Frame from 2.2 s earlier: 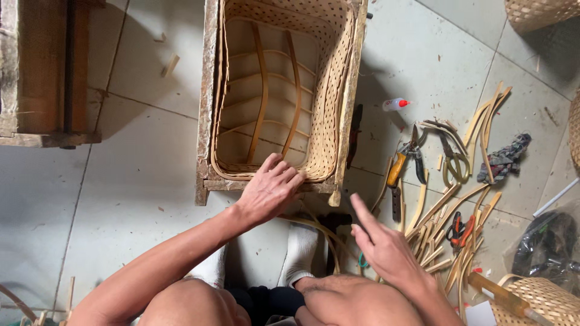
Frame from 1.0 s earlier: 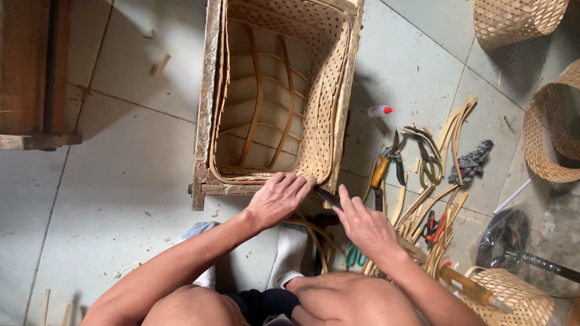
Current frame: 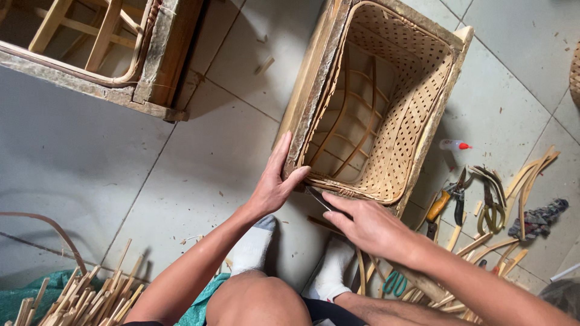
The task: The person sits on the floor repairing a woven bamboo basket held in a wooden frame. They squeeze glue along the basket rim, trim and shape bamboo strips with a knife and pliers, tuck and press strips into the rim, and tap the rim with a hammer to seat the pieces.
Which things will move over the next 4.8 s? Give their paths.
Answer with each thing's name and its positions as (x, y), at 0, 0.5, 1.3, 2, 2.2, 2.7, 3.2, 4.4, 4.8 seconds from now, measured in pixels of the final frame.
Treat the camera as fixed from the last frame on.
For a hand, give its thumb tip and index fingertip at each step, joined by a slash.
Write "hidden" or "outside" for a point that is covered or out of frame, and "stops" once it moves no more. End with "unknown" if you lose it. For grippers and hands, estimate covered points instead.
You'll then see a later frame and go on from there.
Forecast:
woven bamboo basket in wooden frame: (373, 104) (375, 108) (370, 102) (372, 111) (373, 113) (363, 105) (370, 107) (368, 108) (363, 110)
knife with long wooden handle: (372, 237) (352, 249) (409, 83) (326, 25) (312, 31) (481, 29) outside hidden (470, 29)
left hand: (305, 170)/(287, 133) (313, 173)/(294, 135) (315, 166)/(315, 137) (322, 145)/(292, 104) (314, 149)/(292, 108) (308, 146)/(293, 110) (307, 149)/(293, 111) (319, 106)/(306, 83) (338, 79)/(301, 37)
right hand: (328, 215)/(326, 193) (326, 232)/(328, 197) (358, 107)/(355, 94) (315, 57)/(334, 63) (310, 55)/(326, 59) (424, 39)/(393, 31) (369, 43)/(378, 40) outside (423, 16)/(420, 11)

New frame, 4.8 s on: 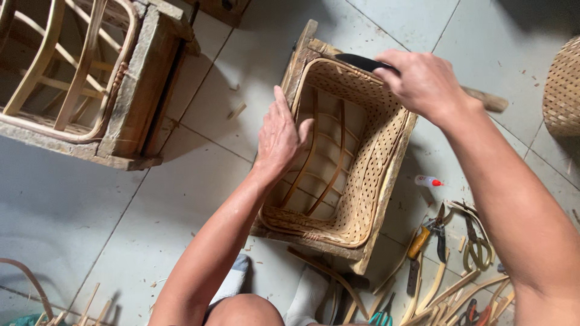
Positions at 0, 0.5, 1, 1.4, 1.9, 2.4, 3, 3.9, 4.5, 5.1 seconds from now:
woven bamboo basket in wooden frame: (331, 152) (330, 155) (333, 155) (336, 154) (336, 155) (336, 155) (308, 166) (317, 164) (326, 153) (323, 149)
knife with long wooden handle: (421, 81) (409, 36) (429, 40) (393, 17) (328, 40) (347, 30) (471, 132) (462, 152) (426, 207) (439, 232)
left hand: (309, 122)/(271, 87) (291, 129)/(265, 91) (283, 131)/(270, 92) (287, 129)/(276, 90) (290, 132)/(280, 93) (287, 132)/(277, 95) (350, 102)/(340, 67) (355, 100)/(348, 68) (395, 207)/(361, 166) (383, 210)/(366, 167)
right hand: (378, 70)/(377, 65) (360, 59)/(356, 54) (368, 56)/(363, 57) (353, 49)/(354, 50) (326, 19)/(332, 24) (361, 22)/(368, 33) (431, 114)/(430, 116) (441, 135)/(442, 141) (409, 171)/(410, 185) (418, 187)/(418, 195)

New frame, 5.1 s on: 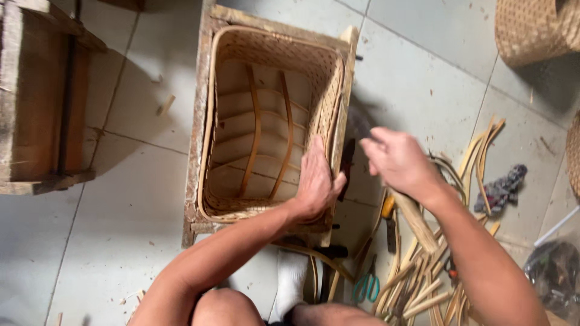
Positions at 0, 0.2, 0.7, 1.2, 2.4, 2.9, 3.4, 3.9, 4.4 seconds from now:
woven bamboo basket in wooden frame: (270, 125) (272, 121) (278, 127) (279, 122) (240, 129) (277, 126) (282, 113) stops
knife with long wooden handle: (399, 186) (409, 193) hidden hidden (363, 207) stops
teal-handled scissors: (369, 281) (369, 281) (369, 281) (369, 281) (361, 281) (377, 269) (293, 215) (290, 216) (297, 214)
left hand: (343, 174)/(318, 135) (346, 174)/(316, 130) (243, 231)/(249, 203) (245, 230)/(249, 205) (211, 237)/(212, 220) (211, 209)/(186, 176) (217, 204)/(193, 170) stops
right hand: (365, 143)/(368, 152) (401, 167)/(398, 165) (364, 186)/(382, 169) (328, 119)/(332, 115) (358, 288)/(366, 287) (364, 263)/(378, 258) (287, 232)/(302, 206) (281, 231)/(296, 212) (288, 224)/(309, 213)

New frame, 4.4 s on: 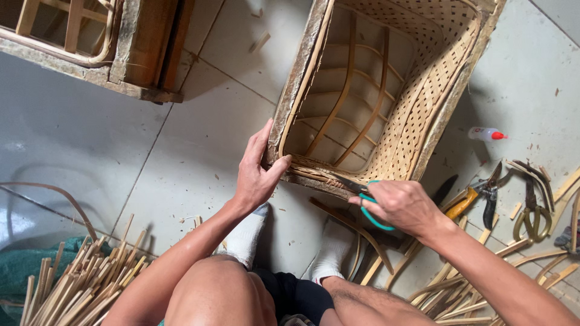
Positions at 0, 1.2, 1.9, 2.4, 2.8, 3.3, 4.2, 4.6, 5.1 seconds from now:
teal-handled scissors: (364, 194) (347, 182) (334, 176) (393, 187) (383, 213) (382, 209) (378, 203) (372, 204) (385, 204)
left hand: (286, 159)/(270, 119) (285, 156)/(269, 118) (280, 146)/(269, 118) (275, 146)/(263, 117) (304, 190)/(312, 168) stops
right hand: (353, 202)/(379, 196) (338, 197)/(364, 184) (329, 192)/(352, 177) (378, 200)/(407, 185) (368, 223)/(398, 216) (365, 224)/(397, 215) (364, 220)/(395, 209) (357, 220)/(388, 209) (371, 215)/(399, 206)

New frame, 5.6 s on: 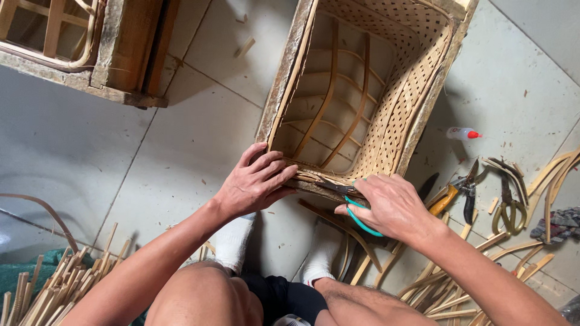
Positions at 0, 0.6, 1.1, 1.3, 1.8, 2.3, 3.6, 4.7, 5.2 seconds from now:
woven bamboo basket in wooden frame: (362, 86) (360, 90) (362, 90) (361, 89) (362, 89) (359, 90) (355, 91) (353, 82) (333, 104)
teal-handled scissors: (348, 195) (343, 193) (344, 191) (376, 194) (372, 212) (376, 206) (430, 241) hidden hidden
left hand: (292, 189)/(297, 166) (290, 189)/(302, 166) (291, 188)/(300, 165) (292, 191)/(299, 167) (292, 190)/(296, 165) (291, 190)/(294, 167) (309, 192)/(306, 163) (311, 78)/(278, 40) (144, 227)/(131, 217)
right hand: (340, 214)/(366, 196) (336, 209)/(362, 195) (336, 205)/(359, 195) (359, 210)/(383, 203) (359, 223)/(383, 218) (360, 215)/(388, 218) (432, 242)/(449, 242) (420, 165)/(424, 158) unknown

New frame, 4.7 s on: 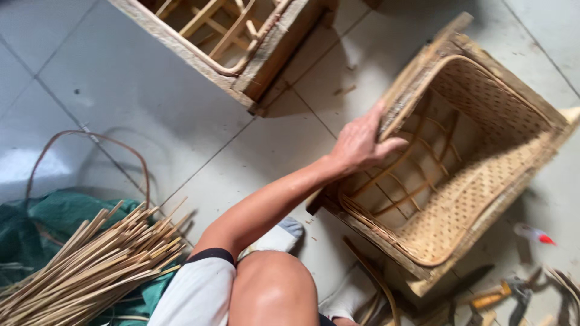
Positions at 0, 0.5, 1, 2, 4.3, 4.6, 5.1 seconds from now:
woven bamboo basket in wooden frame: (440, 158) (419, 169) stops
long bamboo strip: hidden hidden hidden (255, 242) outside outside outside
left hand: (401, 143)/(382, 102) (205, 215)/(199, 203) (141, 217)/(133, 209) (339, 204)/(350, 185) (183, 114)/(173, 78) (245, 83)/(249, 27) (366, 224)/(407, 215)

